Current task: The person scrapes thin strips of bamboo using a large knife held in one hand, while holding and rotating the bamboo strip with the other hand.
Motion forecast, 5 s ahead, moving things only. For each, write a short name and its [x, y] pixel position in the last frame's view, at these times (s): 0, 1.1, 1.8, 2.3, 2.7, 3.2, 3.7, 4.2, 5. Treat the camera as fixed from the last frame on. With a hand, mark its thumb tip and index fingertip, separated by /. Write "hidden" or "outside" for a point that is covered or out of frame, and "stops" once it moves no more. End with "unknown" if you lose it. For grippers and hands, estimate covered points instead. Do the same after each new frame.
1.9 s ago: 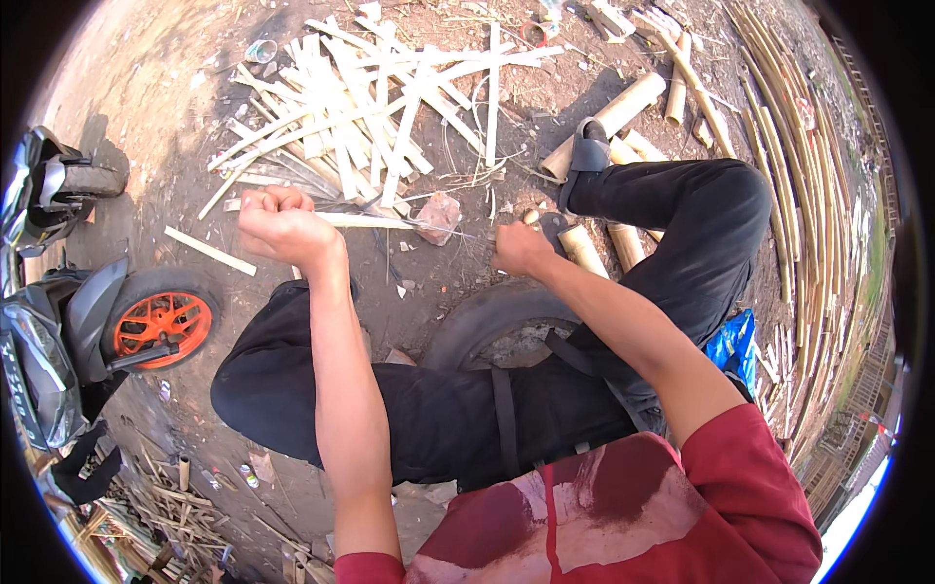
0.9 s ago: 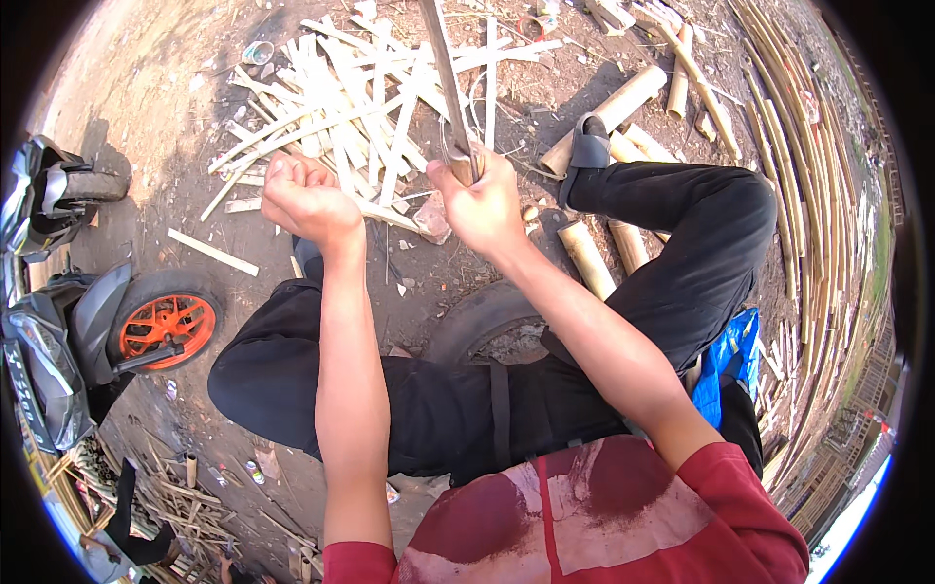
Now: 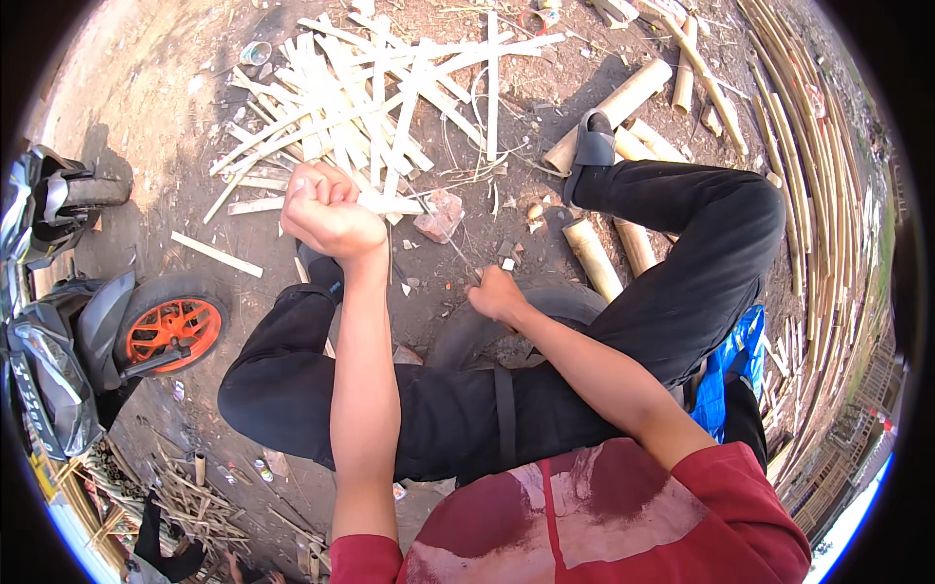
large knife with wooden handle: [453, 245] [483, 237] [473, 122] [426, 136] [460, 185] [411, 180] [438, 238] [435, 205] [457, 187]
long flat bamboo strip: [368, 203] [361, 185] [348, 188] [332, 196] [336, 195] [340, 199] [333, 206] [349, 193] [360, 185]
left hand: [286, 182]/[308, 210] [278, 112]/[305, 142] [240, 148]/[270, 152] [226, 180]/[246, 191] [231, 174]/[254, 192] [218, 188]/[241, 202] [210, 217]/[234, 227] [230, 186]/[253, 202] [252, 162]/[277, 184]
right hand: [461, 288]/[477, 294] [487, 274]/[495, 282] [465, 213]/[477, 226] [438, 223]/[447, 230] [477, 244]/[485, 250] [454, 262]/[461, 269] [457, 279]/[461, 282] [461, 261]/[462, 266] [457, 251]/[462, 264]

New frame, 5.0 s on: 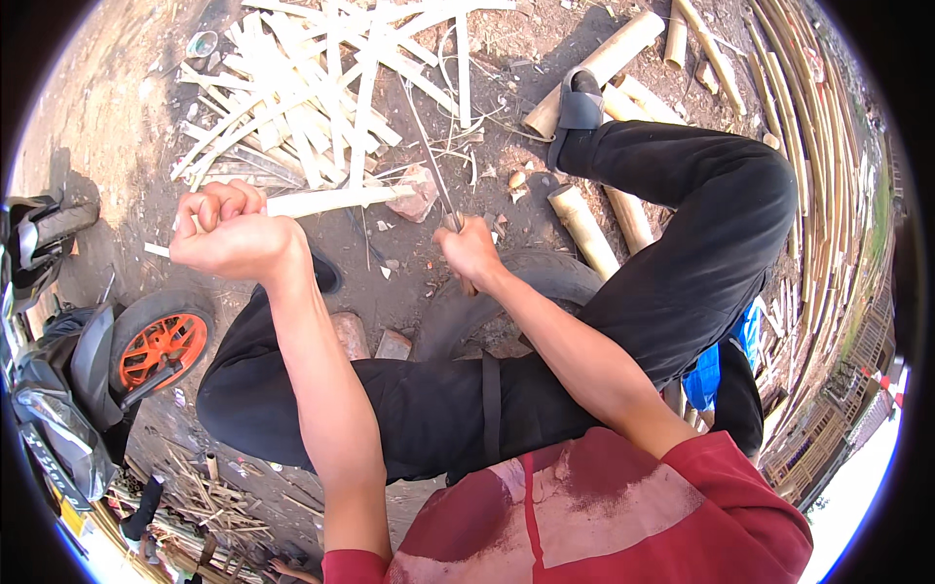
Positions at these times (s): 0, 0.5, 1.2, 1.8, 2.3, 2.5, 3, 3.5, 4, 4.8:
large knife with wooden handle: [432, 164] [426, 120] [394, 145] [446, 203] [374, 170] [445, 210] [449, 195] [391, 168] [448, 208] [440, 213]
long flat bamboo strip: [310, 203] [323, 173] [306, 194] [318, 193] [313, 183] [314, 180] [314, 176] [305, 194] [307, 187] [299, 190]
left hand: [182, 206]/[214, 224] [200, 152]/[231, 181] [160, 208]/[192, 221] [175, 202]/[198, 220] [174, 182]/[195, 201] [179, 172]/[200, 193] [174, 179]/[193, 198] [161, 212]/[185, 227] [167, 198]/[187, 212] [159, 204]/[181, 204]
right hand: [437, 235]/[444, 248] [430, 228]/[440, 241] [425, 237]/[429, 243] [458, 249]/[463, 249] [422, 243]/[426, 239] [450, 243]/[451, 243] [449, 235]/[453, 240] [421, 238]/[428, 240] [459, 246]/[466, 246] [450, 256]/[454, 263]

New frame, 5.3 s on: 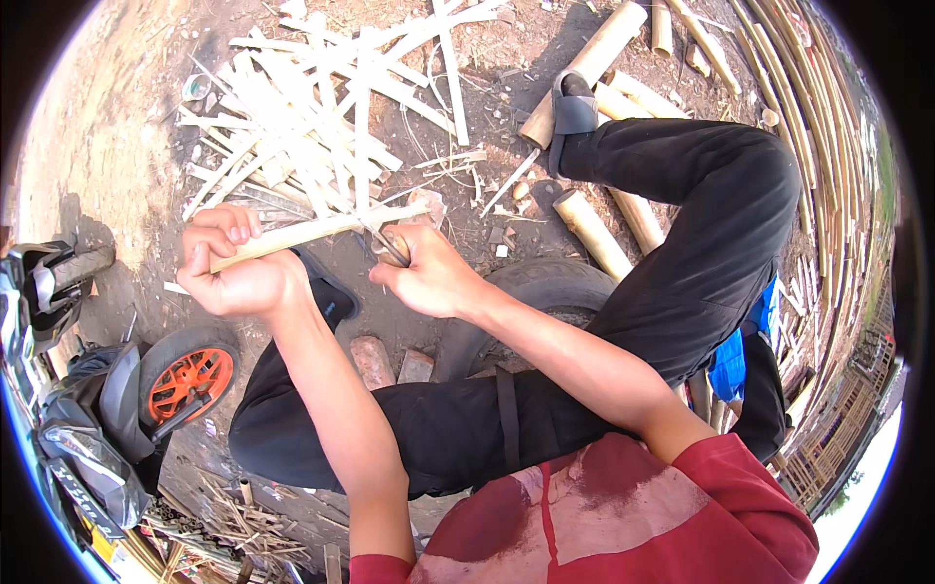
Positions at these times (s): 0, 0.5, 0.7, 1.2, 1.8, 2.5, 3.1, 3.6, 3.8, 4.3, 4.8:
large knife with wooden handle: [339, 201] [417, 228] [315, 217] [300, 239] [431, 221] [417, 232] [309, 228] [337, 241] [318, 260] [405, 233] [452, 228]
long flat bamboo strip: [304, 234] [317, 233] [316, 229] [312, 243] [294, 239] [300, 236] [339, 249] [330, 262] [320, 267] [322, 257] [313, 254]
left hand: [191, 248]/[220, 263] [205, 243]/[235, 257] [207, 239]/[236, 252] [194, 264]/[219, 278] [184, 261]/[205, 274] [181, 251]/[202, 262] [215, 267]/[258, 304] [209, 283]/[250, 324] [198, 282]/[236, 322] [199, 272]/[237, 317] [189, 278]/[224, 319]
right hand: [380, 268]/[399, 268] [447, 275]/[458, 285] [390, 279]/[405, 286] [400, 288]/[409, 285] [466, 268]/[474, 265] [473, 274]/[478, 272] [404, 297]/[414, 290] [415, 311]/[424, 312] [416, 306]/[422, 304] [442, 288]/[447, 286] [476, 273]/[481, 277]

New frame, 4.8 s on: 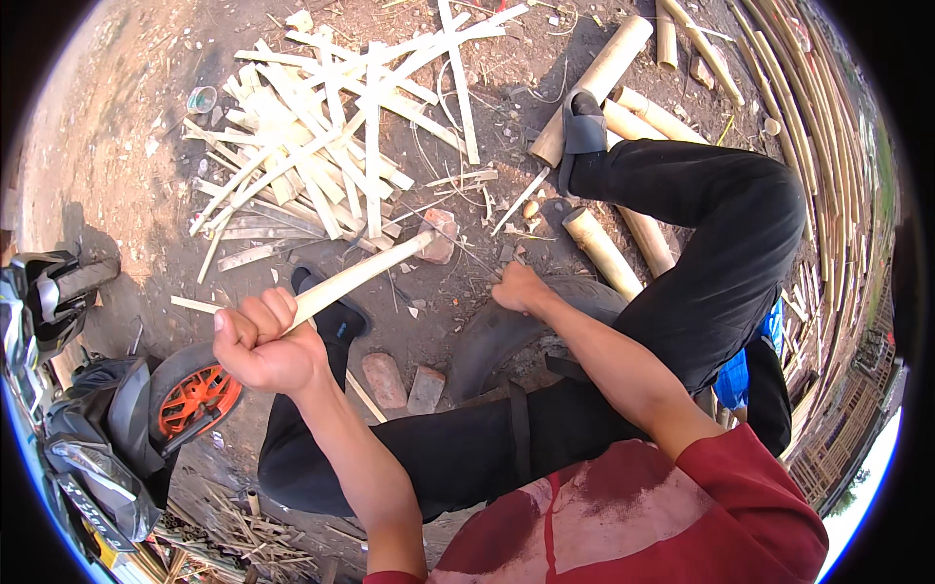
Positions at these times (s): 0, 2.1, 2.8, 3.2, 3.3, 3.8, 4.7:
large knife with wooden handle: [463, 250] [424, 253] [464, 244] [419, 232] [425, 240] [435, 266] [429, 266]
long flat bamboo strip: [336, 288] [369, 321] [348, 319] [334, 323] [331, 321] stops
left hand: [211, 315]/[247, 352] [334, 366]/[314, 393] [240, 364]/[269, 394] [242, 354]/[271, 389] [237, 348]/[267, 383] [236, 343]/[265, 381] [226, 344]/[251, 374]
right hand: [488, 295]/[492, 298] [485, 290]/[487, 281] [508, 275]/[515, 270] [470, 276]/[475, 269] [478, 285]/[481, 277] [492, 303]/[498, 301] [482, 312]/[488, 311]

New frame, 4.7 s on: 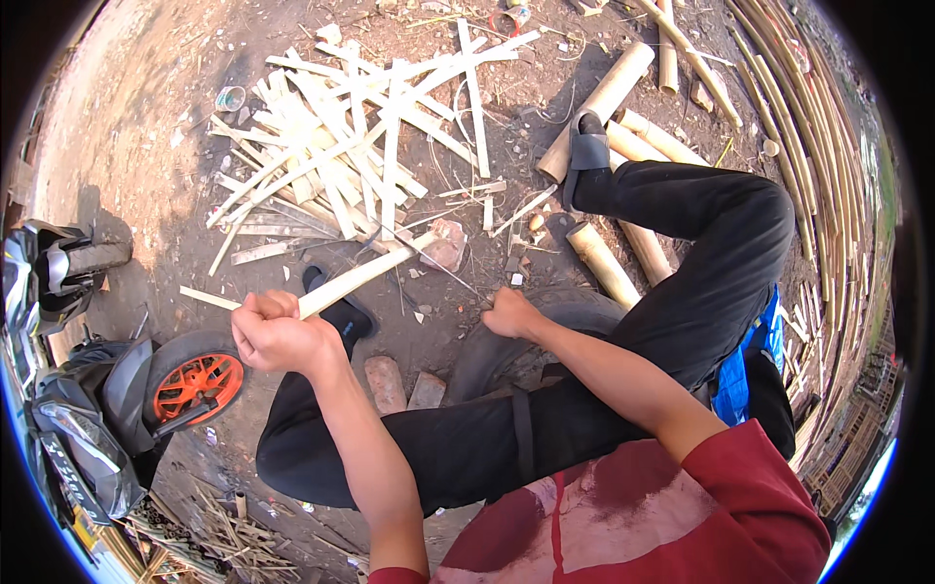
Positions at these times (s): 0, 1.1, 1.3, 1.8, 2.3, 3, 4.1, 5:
large knife with wooden handle: [438, 266] [452, 269] [441, 228] [428, 229] [414, 236] [364, 229] [447, 235] [421, 235]
long flat bamboo strip: [342, 286] [334, 283] [342, 281] [338, 279] [339, 270] [333, 270] [338, 249] [335, 254]
left hand: [243, 299]/[263, 330] [244, 289]/[261, 313] [246, 291]/[262, 314] [243, 281]/[257, 290] [230, 290]/[260, 317] [210, 305]/[243, 329] [218, 272]/[250, 303] [214, 277]/[243, 308]
right hand: [487, 312]/[492, 312] [484, 314]/[491, 319] [483, 297]/[490, 300] [473, 294]/[479, 294] [453, 279]/[459, 276] [436, 281]/[443, 279] [481, 276]/[487, 276] [466, 278]/[472, 279]

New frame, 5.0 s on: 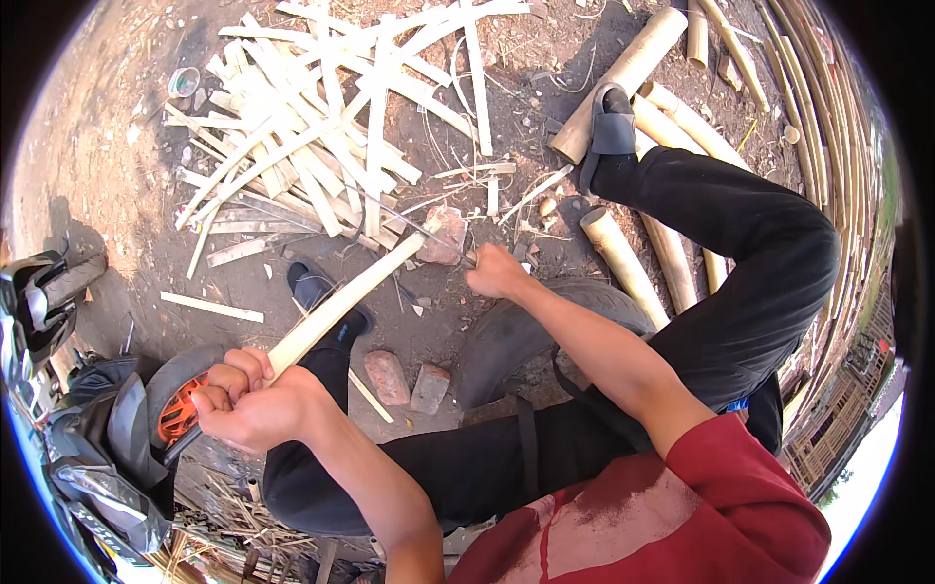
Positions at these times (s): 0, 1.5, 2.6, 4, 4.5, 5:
large knife with wooden handle: [418, 228] [499, 123] [419, 248] [461, 260] [393, 308] [428, 279]
long flat bamboo strip: [324, 318] [337, 394] [333, 400] [330, 376] stops
left hand: [191, 388]/[234, 411] [214, 577]/[245, 575] [236, 416]/[275, 437] [224, 414]/[256, 439] [223, 412]/[253, 432] [223, 420]/[249, 433]
right hand: [472, 278]/[477, 275] [510, 218]/[511, 227] [486, 293]/[510, 300] [499, 284]/[521, 293] [482, 320]/[504, 320] [488, 306]/[511, 309]

